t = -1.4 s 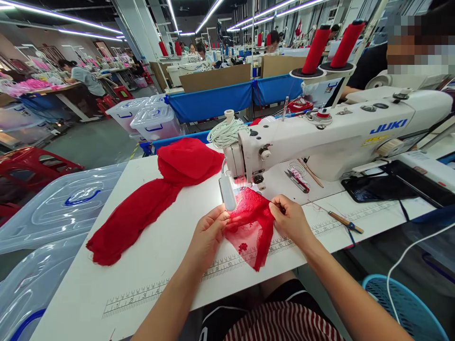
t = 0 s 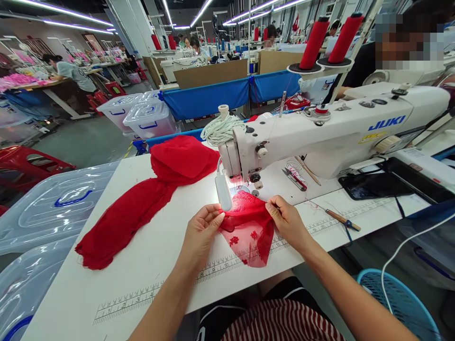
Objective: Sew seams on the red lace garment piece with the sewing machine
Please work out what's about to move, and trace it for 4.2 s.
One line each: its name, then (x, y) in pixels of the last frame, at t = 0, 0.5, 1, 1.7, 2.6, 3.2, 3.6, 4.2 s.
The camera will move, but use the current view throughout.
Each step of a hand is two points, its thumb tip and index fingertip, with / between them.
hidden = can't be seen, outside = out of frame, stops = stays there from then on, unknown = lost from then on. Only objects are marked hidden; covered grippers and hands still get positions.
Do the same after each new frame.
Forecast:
red lace garment piece: (248, 227) (244, 237) (240, 234) (227, 230) (232, 219) (229, 219) (231, 216) (241, 218)
left hand: (228, 214)/(222, 209) (235, 217)/(238, 213) (231, 212)/(232, 203) (221, 209)/(226, 206) (214, 205)/(217, 199) (209, 203)/(214, 198) (213, 202)/(216, 197) (223, 208)/(225, 203)
right hand: (268, 203)/(270, 212) (254, 208)/(255, 217) (254, 206)/(256, 215) (241, 223)/(234, 213) (257, 203)/(261, 203) (257, 201)/(261, 201) (262, 198)/(267, 198) (271, 199)/(279, 197)

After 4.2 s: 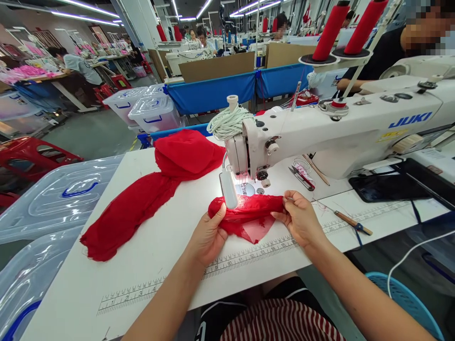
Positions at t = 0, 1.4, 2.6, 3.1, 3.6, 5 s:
red lace garment piece: (246, 216) (243, 218) (230, 259) (239, 256) (255, 247) (258, 237)
left hand: (227, 205)/(229, 200) (229, 205)/(229, 204) (214, 229)/(214, 223) (212, 232)/(216, 225) (233, 232)/(231, 237) (254, 221)/(252, 214)
right hand: (278, 198)/(286, 196) (268, 207)/(269, 196) (273, 218)/(265, 230) (272, 226)/(272, 216) (289, 218)/(287, 207) (267, 209)/(256, 209)

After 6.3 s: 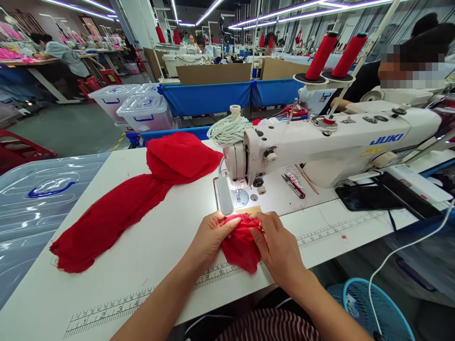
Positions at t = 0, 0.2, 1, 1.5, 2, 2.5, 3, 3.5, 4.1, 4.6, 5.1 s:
red lace garment piece: (242, 242) (242, 242) (243, 243) (246, 245) (245, 244) (248, 260) (241, 273) (243, 244) (239, 261) (252, 267) outside
wooden-handled awl with blue band: hidden hidden hidden hidden hidden hidden hidden hidden hidden (383, 285) (368, 256)
left hand: (243, 218)/(239, 226) (243, 218)/(239, 228) (242, 219)/(239, 228) (247, 221)/(246, 231) (244, 221)/(239, 229) (253, 242)/(254, 235) (245, 253)/(250, 254) (235, 232)/(239, 238) (242, 276)/(237, 248) (230, 261)/(237, 253) (277, 283)/(284, 290)
right hand: (257, 228)/(250, 219) (264, 235)/(245, 216) (257, 234)/(241, 216) (264, 230)/(246, 214) (262, 235)/(242, 217) (252, 231)/(249, 236) (248, 268)/(237, 274) (274, 327)/outside (331, 278)/(341, 286) (331, 262)/(368, 296) (334, 251)/(374, 296)

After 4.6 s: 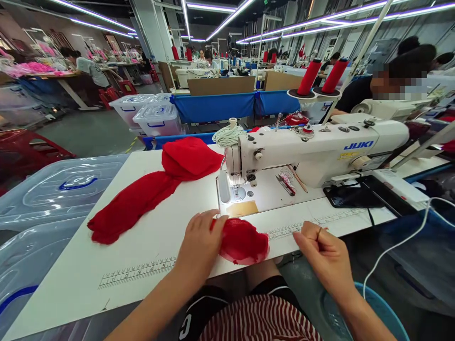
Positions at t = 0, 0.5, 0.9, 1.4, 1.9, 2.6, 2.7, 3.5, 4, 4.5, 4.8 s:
red lace garment piece: (242, 241) (254, 295) (257, 279) (258, 255) (258, 245) (243, 244) (244, 246) (250, 255) (241, 253) (244, 248) (220, 239)
wooden-handled awl with blue band: (318, 235) (315, 223) (314, 215) (312, 207) (295, 213) (316, 213) (318, 212) (315, 225) (315, 220) (316, 215) (357, 208)
left hand: (225, 235)/(231, 230) (259, 251)/(265, 258) (259, 256)/(261, 271) (247, 230)/(247, 243) (240, 226)/(239, 224) (224, 225)/(223, 239) (224, 230)/(226, 242) (235, 235)/(240, 240) (230, 229)/(228, 239) (230, 230)/(223, 241) (207, 221)/(204, 230)
right hand: (297, 232)/(321, 255) (296, 221)/(318, 248) (309, 201)/(323, 222) (305, 195)/(311, 214) (285, 203)/(291, 220) (305, 204)/(313, 222) (305, 203)/(312, 222) (299, 211)/(307, 231) (301, 211)/(309, 231) (305, 205)/(311, 225) (340, 206)/(349, 205)

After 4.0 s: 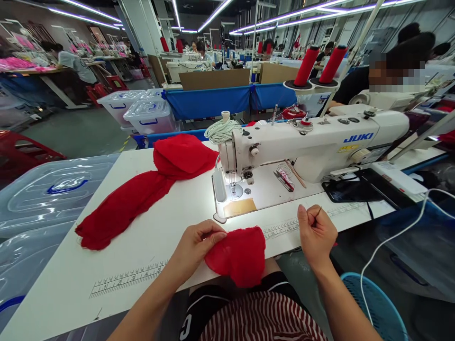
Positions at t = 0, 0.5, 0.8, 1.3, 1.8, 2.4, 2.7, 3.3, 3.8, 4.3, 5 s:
red lace garment piece: (239, 255) (242, 249) (216, 240) (244, 253) (253, 252) (243, 234) (249, 248) (248, 246) (250, 247) (247, 245) (244, 307)
wooden-handled awl with blue band: (316, 217) (316, 212) (357, 203) (319, 208) (270, 215) (268, 221) (267, 225) (281, 232) (292, 239) (304, 248) hidden
left hand: (227, 230)/(226, 240) (227, 231)/(220, 243) (203, 223)/(200, 231) (237, 243)/(237, 233) (236, 232)/(244, 238) (238, 224)/(243, 226) (242, 228)/(244, 238) (240, 225)/(243, 233) (245, 226)/(248, 234) (236, 227)/(245, 227) (233, 319)/(220, 337)
right hand: (301, 208)/(309, 229) (305, 202)/(311, 222) (340, 201)/(350, 200) (252, 229)/(247, 236) (260, 210)/(261, 218) (255, 219)/(252, 224) (252, 220)/(254, 214) (266, 210)/(265, 220) (260, 217)/(258, 222) (295, 215)/(300, 229) outside

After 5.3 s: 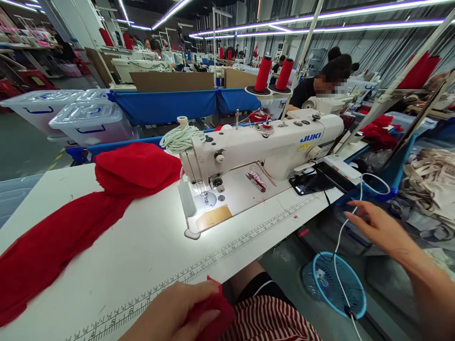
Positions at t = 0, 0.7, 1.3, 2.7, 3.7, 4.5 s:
red lace garment piece: (212, 313) (209, 288) (220, 274) (210, 292) (210, 275) (223, 235)
left hand: (218, 311)/(219, 325) (215, 257)/(216, 263) (215, 235)/(214, 244) (201, 262)/(214, 258) (200, 237)/(203, 245) (191, 206)/(193, 202)
right hand: (348, 214)/(347, 208) (237, 214)/(229, 215) (219, 233)/(216, 233) (219, 260)/(220, 261) (221, 242)/(217, 244) (226, 209)/(214, 211)

